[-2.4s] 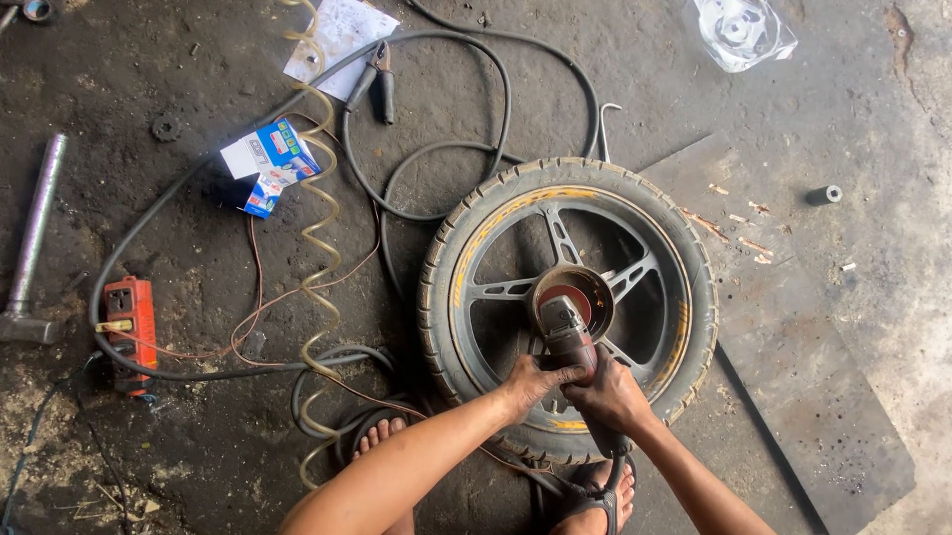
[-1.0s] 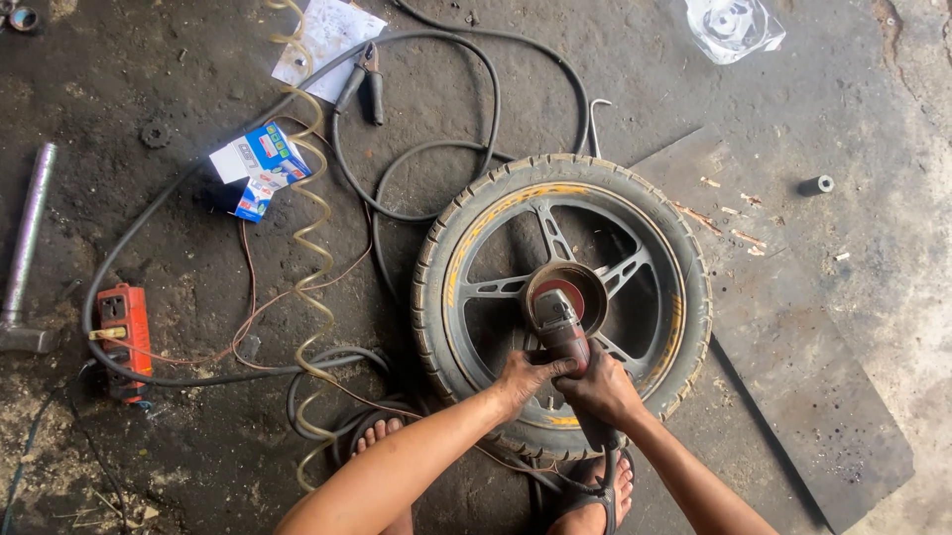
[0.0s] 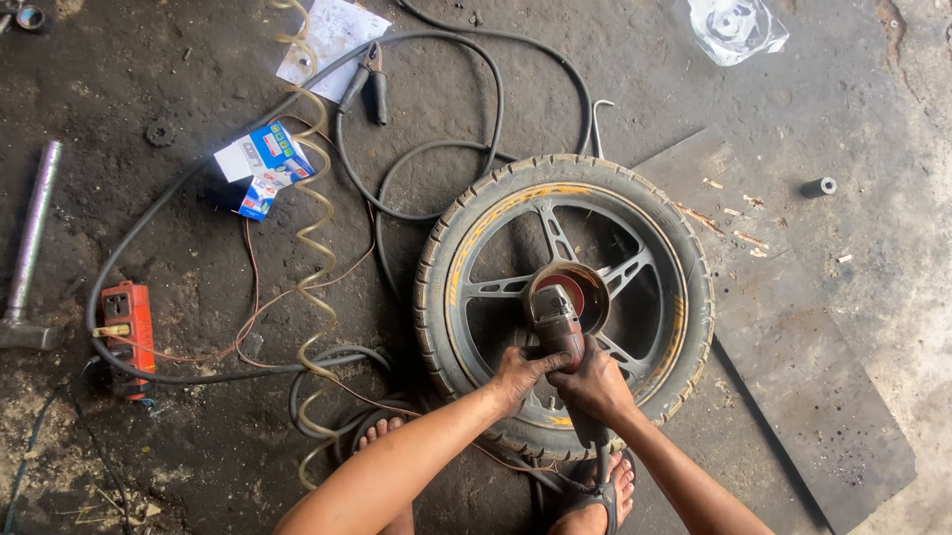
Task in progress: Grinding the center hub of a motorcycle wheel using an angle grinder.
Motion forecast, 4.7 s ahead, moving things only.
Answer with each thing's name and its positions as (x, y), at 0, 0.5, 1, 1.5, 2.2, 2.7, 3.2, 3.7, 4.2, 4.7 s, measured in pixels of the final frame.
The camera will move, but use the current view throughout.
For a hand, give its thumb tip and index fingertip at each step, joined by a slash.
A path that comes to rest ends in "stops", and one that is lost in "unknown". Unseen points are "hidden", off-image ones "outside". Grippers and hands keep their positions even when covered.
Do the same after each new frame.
red and grey angle grinder: (565, 352) (571, 354) (603, 370) (631, 385) (621, 385) (613, 379) (632, 395) (626, 388) (627, 389) (608, 385)
motorcycle wheel with tire: (565, 305) (565, 305) (565, 305) (565, 305) (565, 305) (540, 299) (507, 274) (472, 247) (501, 265) (552, 307)
left hand: (567, 365)/(564, 351) (578, 370)/(565, 354) (541, 360)/(528, 348) (503, 307)/(497, 305) (497, 314)/(516, 309) (434, 344)/(372, 308) (400, 307)/(355, 264) (374, 285)/(328, 235) (403, 304)/(359, 262) (504, 396)/(503, 389)
right hand: (553, 374)/(575, 352) (561, 380)/(569, 345) (579, 391)/(603, 366) (605, 390)/(625, 383) (600, 399)/(625, 374) (602, 404)/(617, 373) (622, 422)/(635, 384) (621, 421)/(629, 394) (626, 423)/(628, 385) (606, 428)/(609, 371)

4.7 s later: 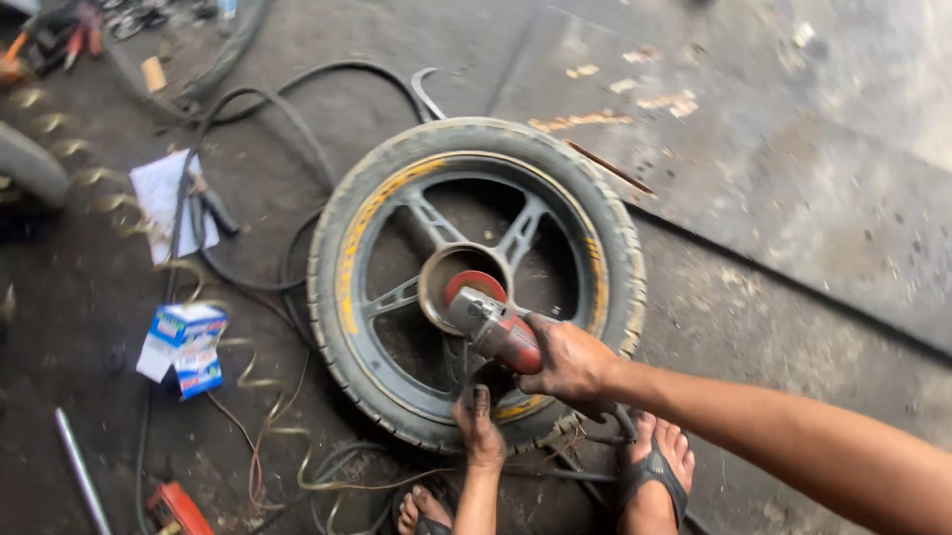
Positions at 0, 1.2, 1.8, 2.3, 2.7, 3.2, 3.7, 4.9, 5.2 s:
motorcycle wheel with tire: (474, 287) (422, 328) stops
left hand: (481, 388)/(485, 380) (504, 357)/(520, 339) (506, 357)/(520, 336) (508, 359)/(519, 336) (517, 356)/(525, 336) (521, 359)/(525, 336) (519, 360)/(515, 334) (510, 355)/(523, 337) (516, 355)/(524, 336)
right hand: (523, 386)/(518, 325) (508, 373)/(520, 319) (512, 370)/(521, 321) (519, 373)/(520, 322) (521, 374)/(521, 320) (526, 375)/(519, 320) (531, 371)/(519, 318) (516, 369)/(522, 315) (523, 371)/(524, 321)

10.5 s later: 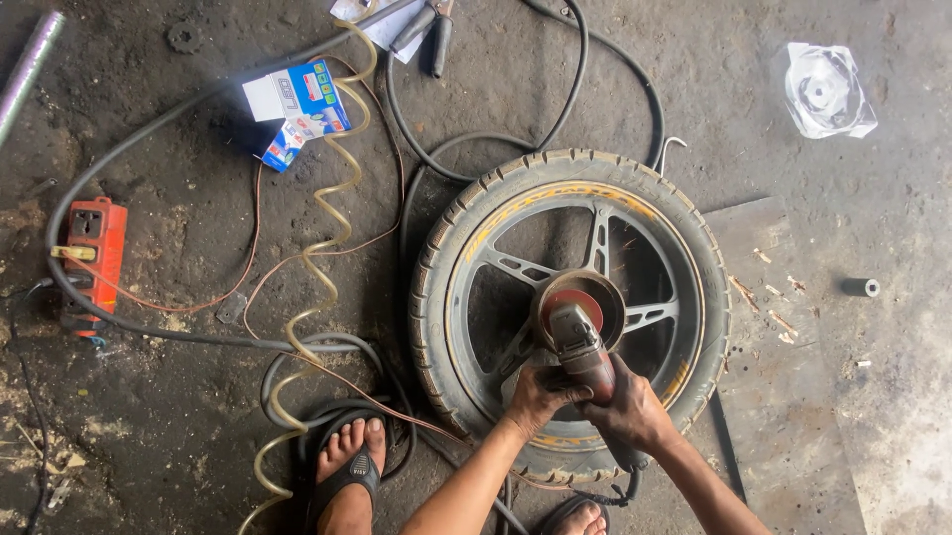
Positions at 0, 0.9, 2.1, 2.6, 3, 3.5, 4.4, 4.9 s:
red and grey angle grinder: (591, 372) (619, 406) (653, 464) (647, 461) (640, 457) (653, 468) (639, 444) (594, 432)
motorcycle wheel with tire: (571, 317) (571, 317) (571, 317) (571, 317) (571, 317) (522, 280) (564, 324) (584, 374)
left hand: (589, 396)/(583, 375) (527, 341)/(519, 324) (523, 266)/(507, 248) (534, 270)/(519, 244) (509, 266)/(498, 252) (467, 324)/(447, 300) (510, 301)/(529, 276) (564, 423)/(561, 413)
right hand: (585, 406)/(595, 360) (594, 434)/(613, 393) (640, 486)/(648, 449) (636, 484)/(640, 448) (625, 480)/(638, 442) (639, 491)/(650, 446) (631, 477)/(637, 424) (579, 466)/(594, 417)

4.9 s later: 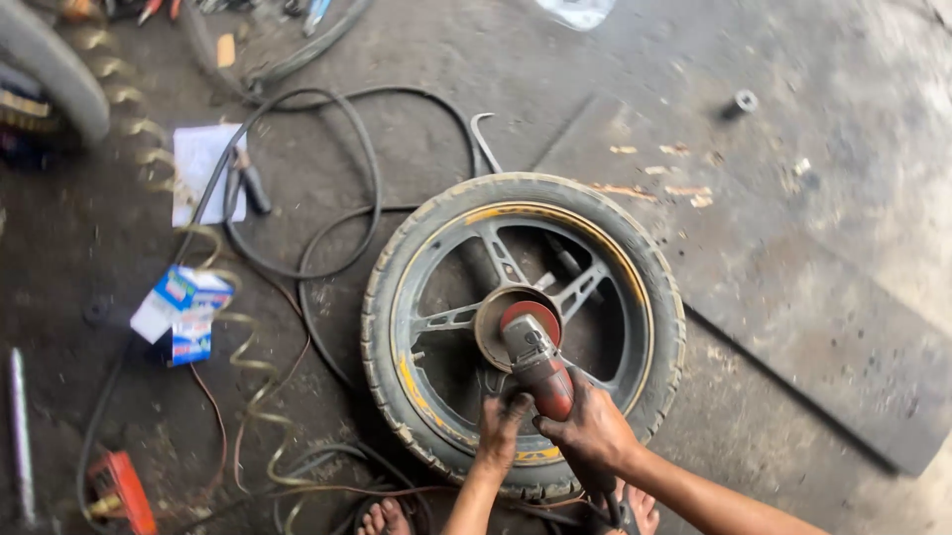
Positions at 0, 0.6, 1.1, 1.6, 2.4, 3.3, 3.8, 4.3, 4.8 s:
left hand: (523, 392)/(533, 381) (541, 395)/(550, 383) (546, 395)/(553, 379) (548, 392)/(558, 391) (550, 394)/(559, 392) (544, 397)/(556, 386) (558, 396)/(560, 392) (554, 399)/(554, 379) (551, 401)/(558, 384)
right hand: (541, 424)/(550, 370) (545, 408)/(567, 378) (550, 405)/(576, 378) (546, 404)/(574, 375) (551, 406)/(567, 371) (547, 408)/(570, 374) (554, 411)/(562, 367) (559, 412)/(559, 367) (551, 415)/(567, 371)

